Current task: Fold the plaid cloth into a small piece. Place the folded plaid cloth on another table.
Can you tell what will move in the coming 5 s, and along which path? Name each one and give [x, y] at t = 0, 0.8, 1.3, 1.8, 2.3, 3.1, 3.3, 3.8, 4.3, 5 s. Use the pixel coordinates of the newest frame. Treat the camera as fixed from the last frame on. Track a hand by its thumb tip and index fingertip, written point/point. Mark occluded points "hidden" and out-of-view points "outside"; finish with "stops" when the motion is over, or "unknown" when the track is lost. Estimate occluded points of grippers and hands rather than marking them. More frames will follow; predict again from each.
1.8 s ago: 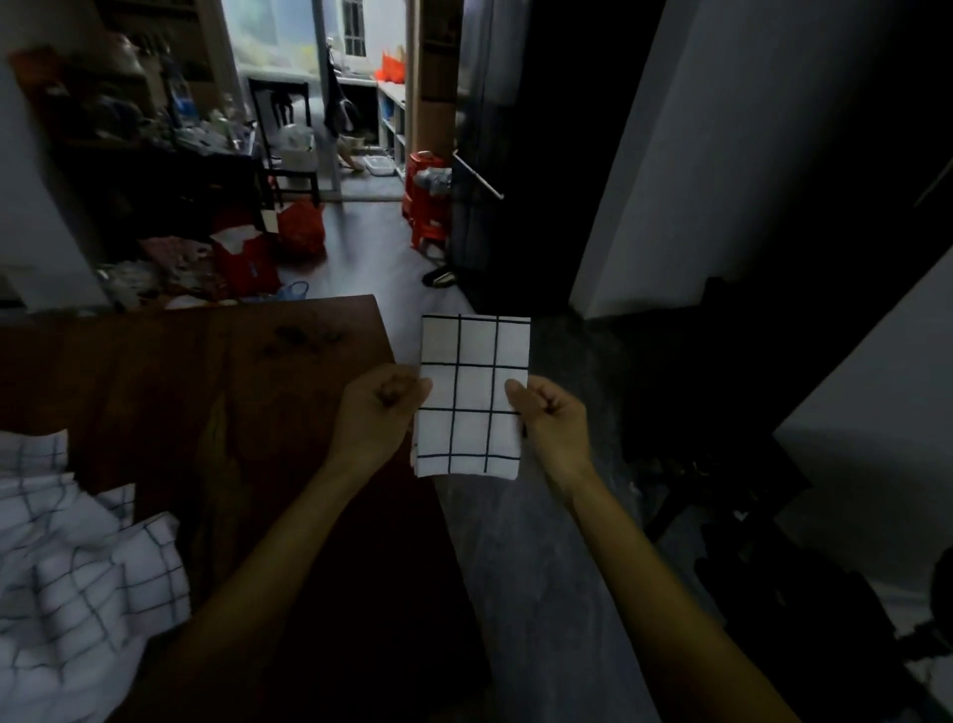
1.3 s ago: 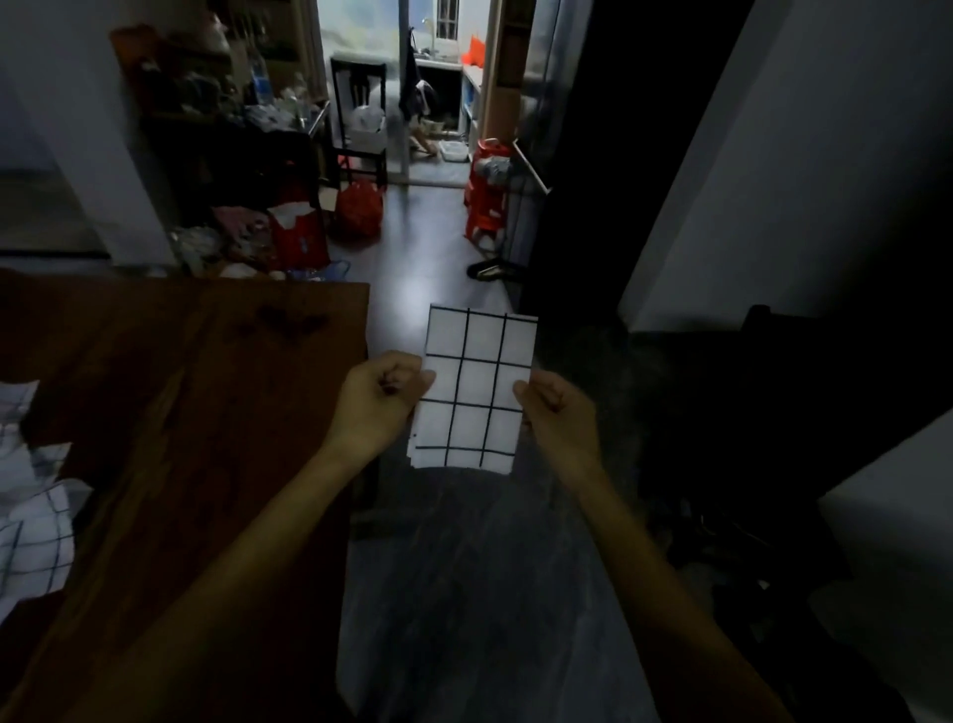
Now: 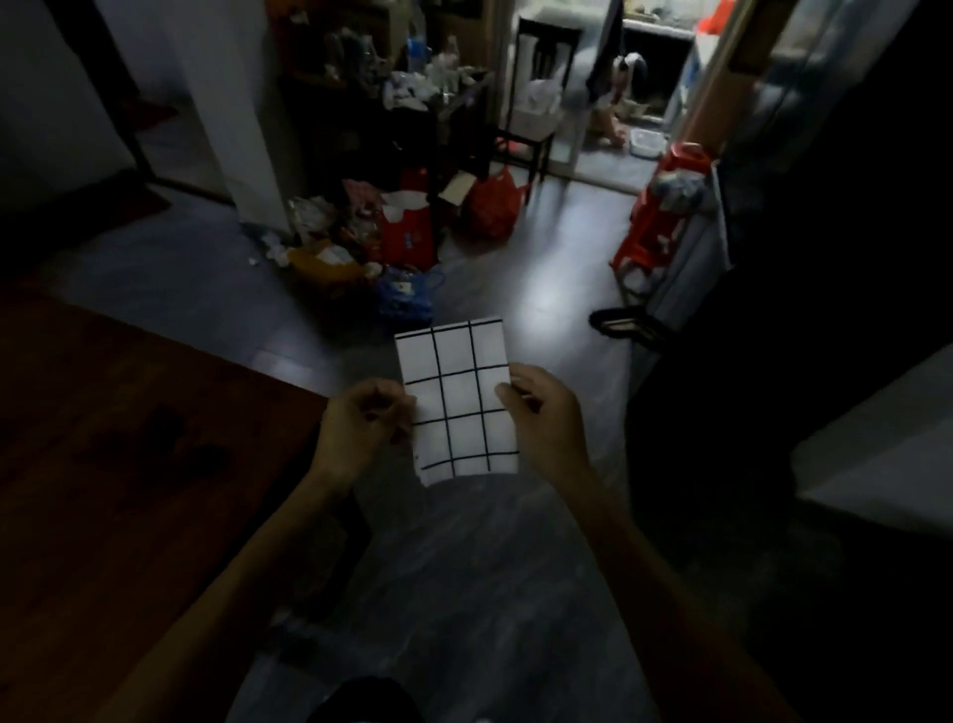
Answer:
white plaid cloth: [459, 401] [352, 236] [238, 238] [167, 355] [171, 415] stops
left hand: [411, 401]/[412, 402] [315, 228]/[316, 224] [220, 237]/[218, 230] [158, 356]/[153, 353] [139, 425]/[130, 440] [117, 181]/[79, 243] [216, 190]/[165, 282] [164, 627]/outside unknown
right hand: [500, 387]/[497, 369] [374, 212]/[365, 203] [244, 207]/[227, 204] [157, 320]/[136, 327] [119, 367]/[95, 379] [88, 205]/[10, 230] [118, 245]/[22, 281] [64, 559]/outside unknown

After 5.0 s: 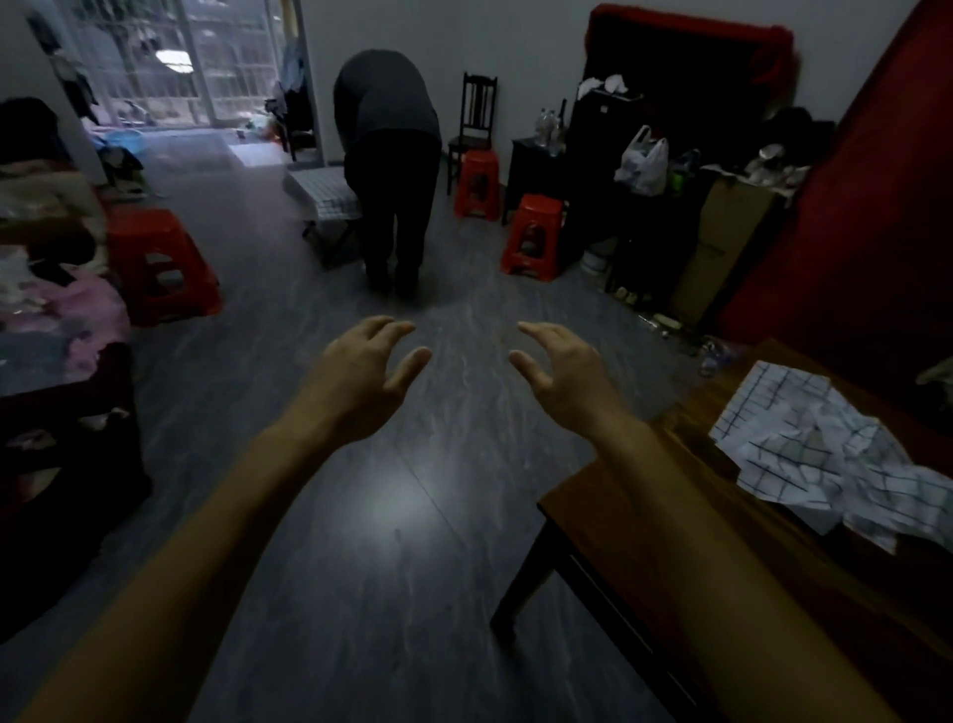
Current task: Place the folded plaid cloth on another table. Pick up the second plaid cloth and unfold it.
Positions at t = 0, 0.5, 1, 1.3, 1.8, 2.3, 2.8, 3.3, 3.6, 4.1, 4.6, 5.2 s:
white plaid cloth: [812, 462] [812, 462] [812, 462] [812, 462] [812, 462] [812, 462] [812, 462] [795, 434] [816, 411] [868, 391] [903, 397] [914, 418]
left hand: [425, 348]/[410, 318] [482, 268]/[480, 259] [566, 228]/[573, 229] [597, 213]/[609, 220] [688, 257]/[700, 263] [792, 311]/[809, 321] [793, 394]/[817, 407] [845, 404]/[837, 408] [907, 379]/[893, 382] [944, 328]/outside outside [892, 338]/[951, 347]
right hand: [510, 351]/[521, 321] [528, 289]/[544, 278] [588, 258]/[609, 253] [618, 249]/[641, 247] [694, 288]/[719, 290] [782, 359]/[806, 368] [795, 395]/[820, 411] [812, 390]/[839, 413] [854, 364]/[896, 390] outside outside outside

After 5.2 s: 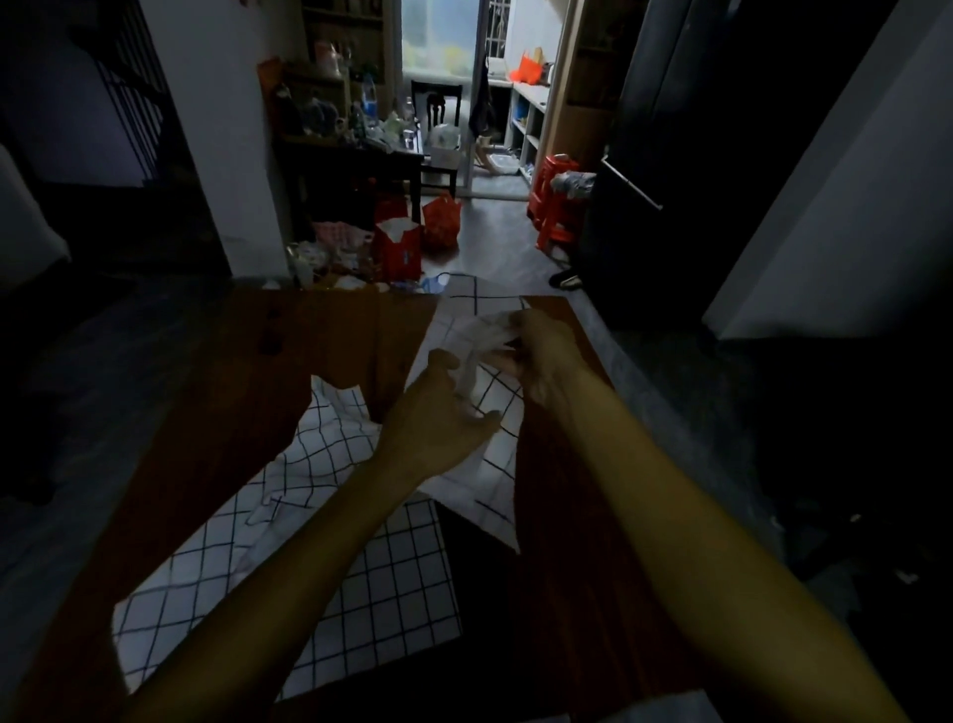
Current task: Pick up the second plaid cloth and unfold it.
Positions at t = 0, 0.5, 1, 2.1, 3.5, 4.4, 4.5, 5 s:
white plaid cloth: [474, 402] [431, 431] [460, 386] [511, 522] [521, 525] [510, 534] stops
left hand: [502, 411]/[463, 366] [407, 362]/[427, 359] [411, 275]/[437, 251] [440, 593]/[462, 577] [501, 493]/[484, 473] [493, 550]/[470, 522] [493, 556]/[472, 526] [475, 554]/[458, 518]
right hand: [502, 328]/[487, 318] [488, 388]/[477, 338] [556, 286]/[564, 276] [607, 621]/[617, 605] [570, 501]/[586, 470] [524, 565]/[534, 529] [523, 567]/[533, 530] [553, 565]/[564, 533]

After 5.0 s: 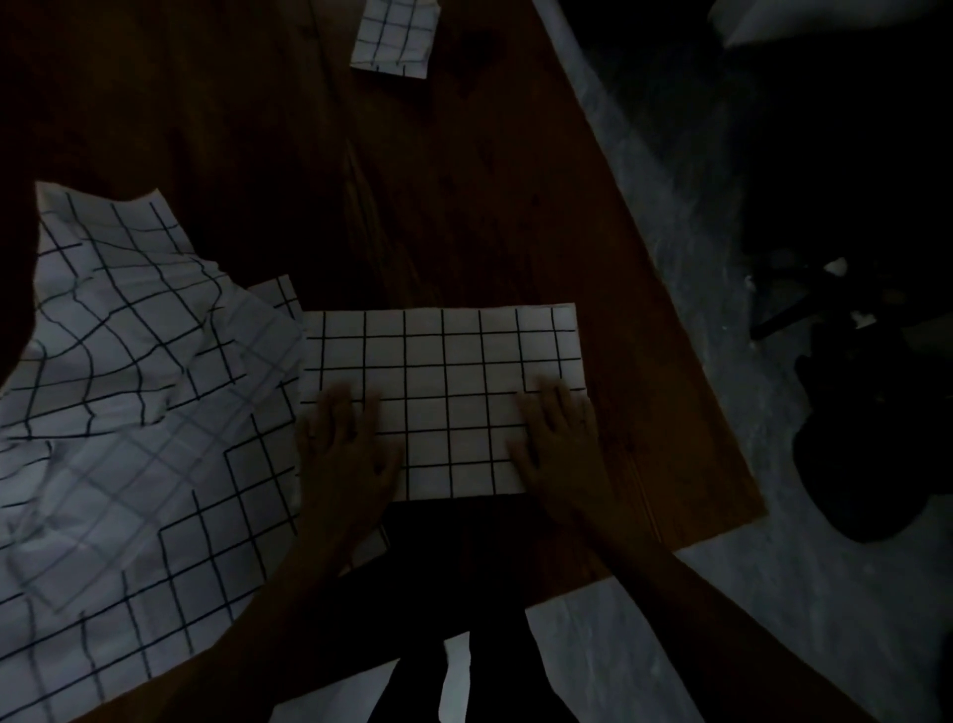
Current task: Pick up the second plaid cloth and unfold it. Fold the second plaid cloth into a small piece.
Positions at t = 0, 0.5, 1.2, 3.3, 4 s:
white plaid cloth: [444, 401] [444, 401] [446, 404] [482, 402] [549, 353]
left hand: [397, 442]/[368, 391] [395, 429]/[369, 378] [428, 510]/[422, 482] [459, 494]/[441, 503] [423, 296]/[393, 272]
right hand: [509, 435]/[523, 386] [499, 424]/[508, 376] [461, 496]/[466, 474] [496, 352]/[492, 333] [710, 249]/[697, 189]

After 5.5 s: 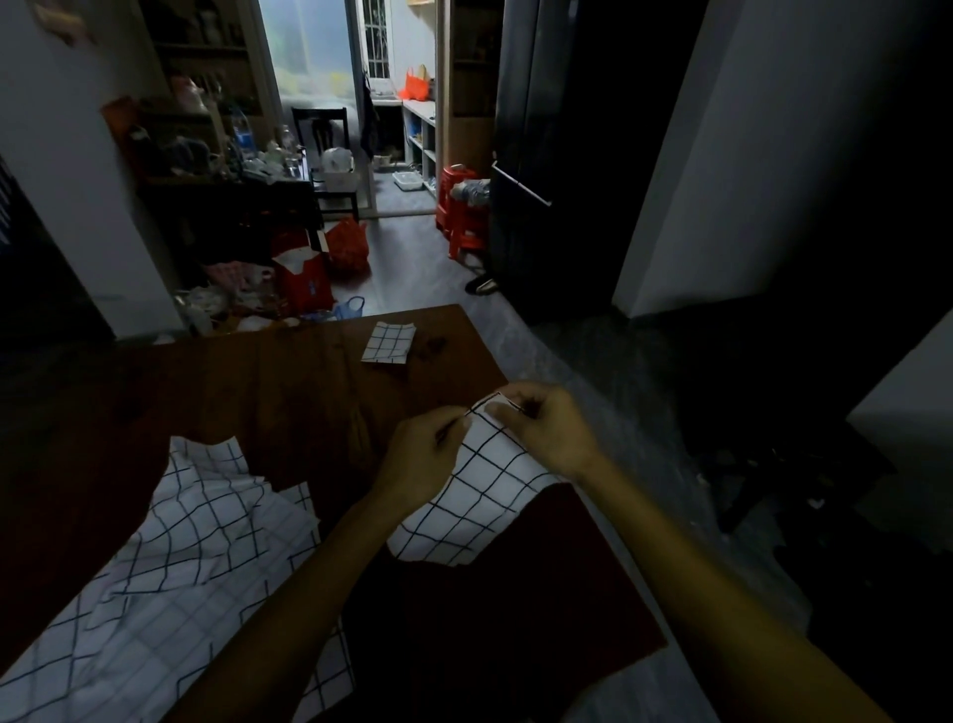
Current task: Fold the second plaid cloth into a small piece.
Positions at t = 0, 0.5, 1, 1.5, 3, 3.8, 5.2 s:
white plaid cloth: [469, 489] [471, 471] [480, 455] [486, 461] [522, 424] [533, 426] [542, 444]
left hand: [469, 418]/[479, 417] [452, 396]/[459, 389] [439, 380]/[431, 400] [461, 386]/[468, 384] [456, 424]/[453, 430] [420, 417]/[431, 388] [506, 432]/[504, 404]
right hand: [491, 407]/[486, 403] [504, 408]/[502, 406] [538, 401]/[536, 383] [532, 403]/[537, 367] [569, 337]/[571, 363] [598, 339]/[590, 363] [541, 367]/[534, 368]

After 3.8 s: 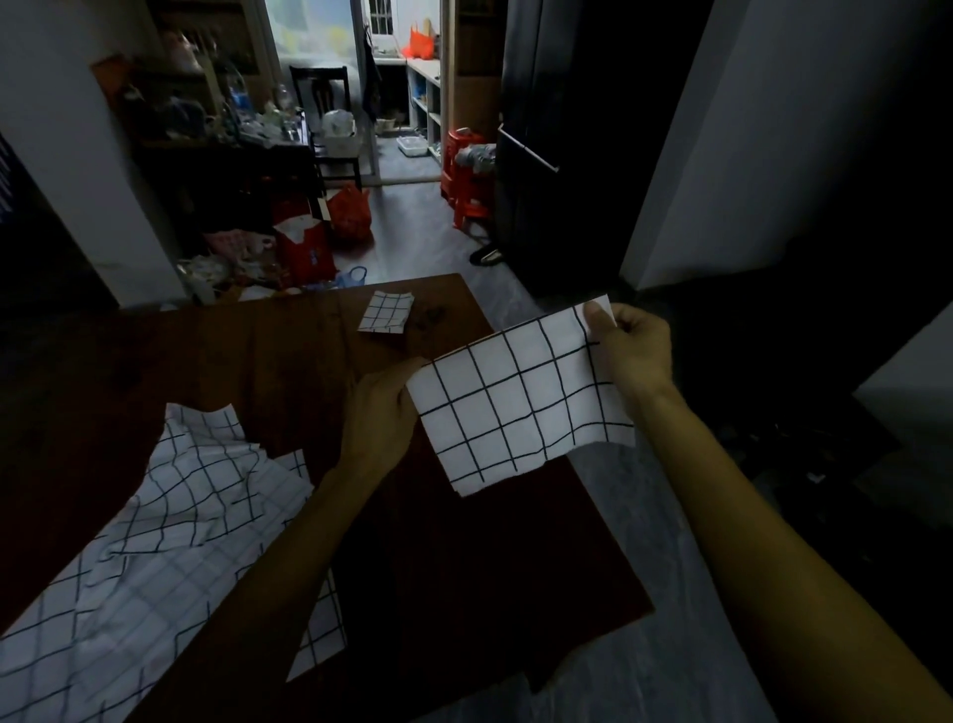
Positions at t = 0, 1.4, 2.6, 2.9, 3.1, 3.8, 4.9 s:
white plaid cloth: [521, 395] [529, 413] [467, 401] [485, 404] [496, 393] [499, 407] [508, 422]
left hand: [406, 385]/[417, 355] [493, 401]/[492, 373] [426, 344]/[444, 336] [434, 357]/[447, 354] [441, 354]/[453, 348] [470, 355]/[479, 333] [483, 375]/[479, 364]
right hand: [590, 305]/[582, 331] [529, 334]/[522, 336] [545, 442]/[528, 378] [527, 425]/[532, 398] [544, 401]/[545, 383] [593, 386]/[572, 369] [561, 368]/[540, 367]

